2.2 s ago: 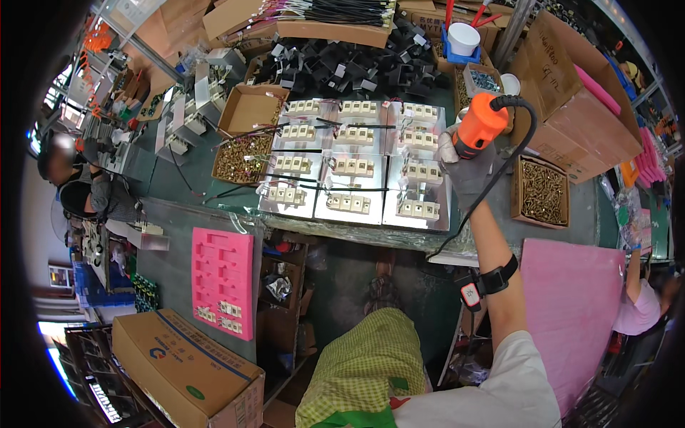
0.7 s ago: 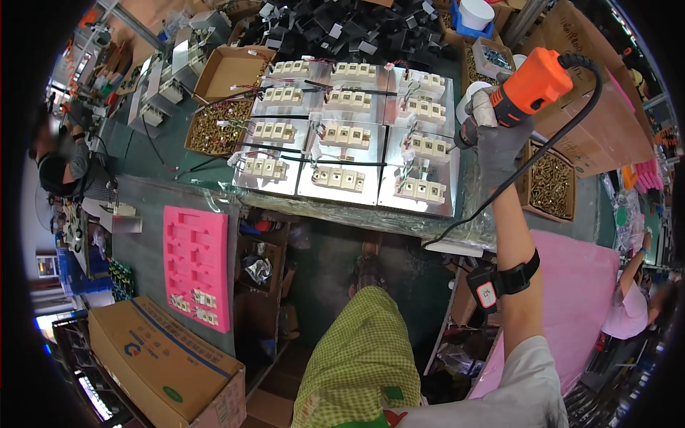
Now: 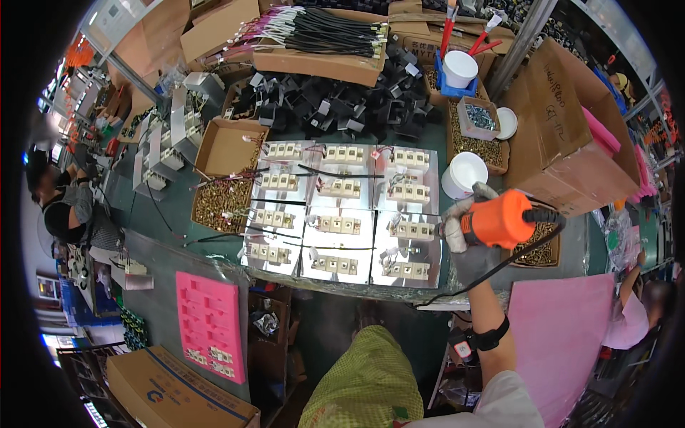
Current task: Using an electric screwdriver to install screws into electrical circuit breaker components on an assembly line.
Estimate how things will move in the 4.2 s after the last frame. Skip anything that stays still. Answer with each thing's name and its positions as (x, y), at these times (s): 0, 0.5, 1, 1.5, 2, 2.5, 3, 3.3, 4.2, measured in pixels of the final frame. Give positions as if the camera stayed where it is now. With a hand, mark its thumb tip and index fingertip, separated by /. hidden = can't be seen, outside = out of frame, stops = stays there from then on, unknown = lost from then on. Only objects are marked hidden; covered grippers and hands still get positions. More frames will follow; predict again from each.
orange electric screwdriver: (487, 223) (491, 234) (531, 242) (572, 324) (556, 334) (568, 370) (584, 353) (570, 384) (536, 416)
handful of brass screws: hidden hidden hidden hidden (258, 163) (221, 147) (193, 141) (378, 270) (401, 335)
left hand: (301, 406)/(299, 405) (275, 319)/(276, 315) (208, 191)/(207, 187) (263, 166)/(265, 147) (260, 168)/(259, 158) (215, 145)/(221, 138) (186, 141)/(189, 129) (367, 257)/(384, 256) (400, 319)/(415, 325)
right hand: (443, 225)/(459, 200) (449, 226)/(480, 197) (498, 242)/(499, 226) (541, 311)/(574, 273) (536, 314)/(546, 307) (552, 345)/(557, 340) (564, 340)/(606, 296) (548, 396)/(603, 324) outside/(525, 405)

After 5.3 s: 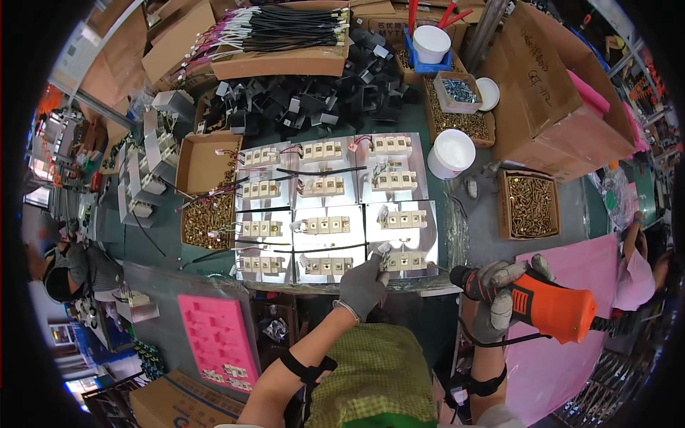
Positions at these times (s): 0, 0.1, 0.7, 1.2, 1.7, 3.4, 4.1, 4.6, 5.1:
orange electric screwdriver: (528, 300) (528, 296) (514, 279) (495, 280) (535, 335) (422, 274) (438, 276) (451, 289) (512, 288)
handful of brass screws: (382, 267) (383, 265) (384, 267) (383, 271) (381, 300) (377, 306) (370, 303) (372, 309) (365, 314)
left hand: (386, 276)/(381, 255) (386, 275)/(380, 261) (390, 272)/(380, 266) (391, 279)/(381, 259) (382, 285)/(391, 287) (377, 289)/(386, 291) (369, 287)/(377, 284) (371, 293)/(377, 288) (364, 300)/(369, 297)
right hand: (500, 295)/(537, 256) (499, 293)/(533, 256) (485, 277)/(521, 240) (455, 272)/(500, 235) (510, 358)/(564, 275) (386, 282)/(421, 227) (401, 271)/(437, 239) (428, 283)/(435, 245) (479, 284)/(517, 244)

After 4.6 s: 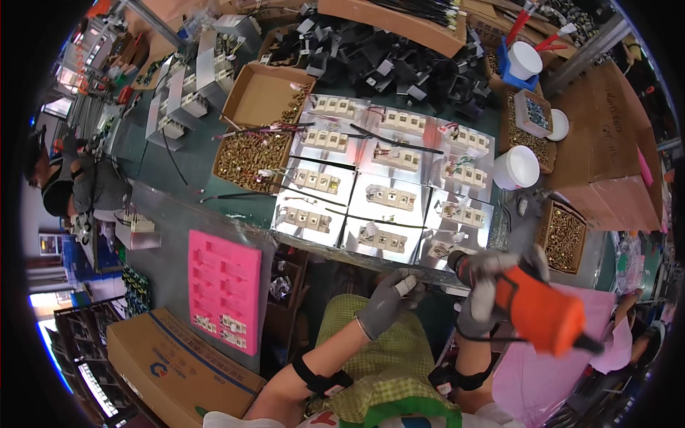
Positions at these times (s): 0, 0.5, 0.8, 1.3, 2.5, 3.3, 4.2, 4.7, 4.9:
orange electric screwdriver: (518, 295) (554, 308) (546, 299) (540, 291) (536, 279) (536, 427) (474, 282) (458, 274) (497, 372)
handful of brass screws: (409, 293) (400, 297) (398, 296) (381, 304) (375, 311) (386, 310) (334, 268) (326, 263) (334, 270)
left hand: (413, 278)/(418, 274) (405, 283)/(409, 281) (402, 284)/(405, 282) (385, 291)/(390, 286) (378, 297)/(385, 290) (391, 295)/(407, 291) (337, 254)/(346, 252) (331, 246)/(338, 251) (336, 250)/(350, 255)
right hand: (503, 284)/(512, 251) (533, 297)/(565, 271) (519, 293)/(554, 266) (518, 268)/(550, 261) (513, 265)/(543, 247) outside/(586, 380) (436, 261)/(488, 237) (424, 262)/(470, 235) (461, 374)/(536, 309)

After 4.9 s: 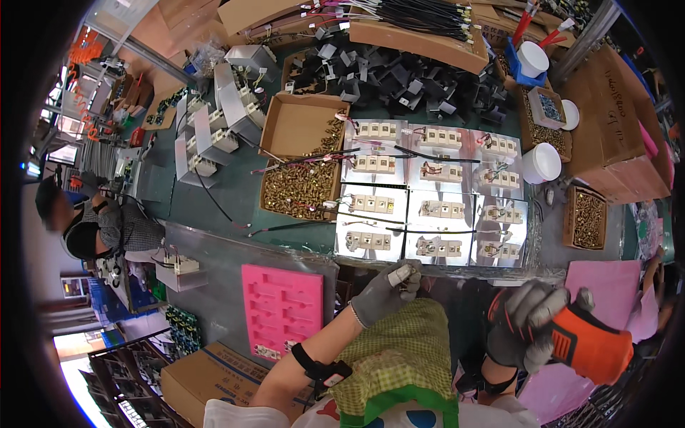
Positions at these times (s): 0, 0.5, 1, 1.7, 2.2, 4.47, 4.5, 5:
orange electric screwdriver: (563, 334) (536, 356) (473, 270) (489, 258) (487, 262) (527, 259) (528, 258) (528, 247)
handful of brass screws: (406, 284) (418, 291) (426, 256) (427, 265) (410, 298) (302, 291) (299, 293) (309, 287)
left hand: (406, 266)/(417, 268) (420, 275)/(431, 277) (424, 257)/(427, 234) (426, 265)/(425, 245) (413, 285)/(422, 288) (306, 281)/(312, 277) (300, 282)/(305, 278) (303, 278)/(305, 276)
right hand: (540, 341)/(581, 284) (502, 378)/(556, 315) (435, 273)/(465, 229) (465, 254)/(484, 226) (459, 250)/(491, 231) (506, 241)/(529, 234) (506, 239)/(527, 233) (499, 233)/(519, 225)

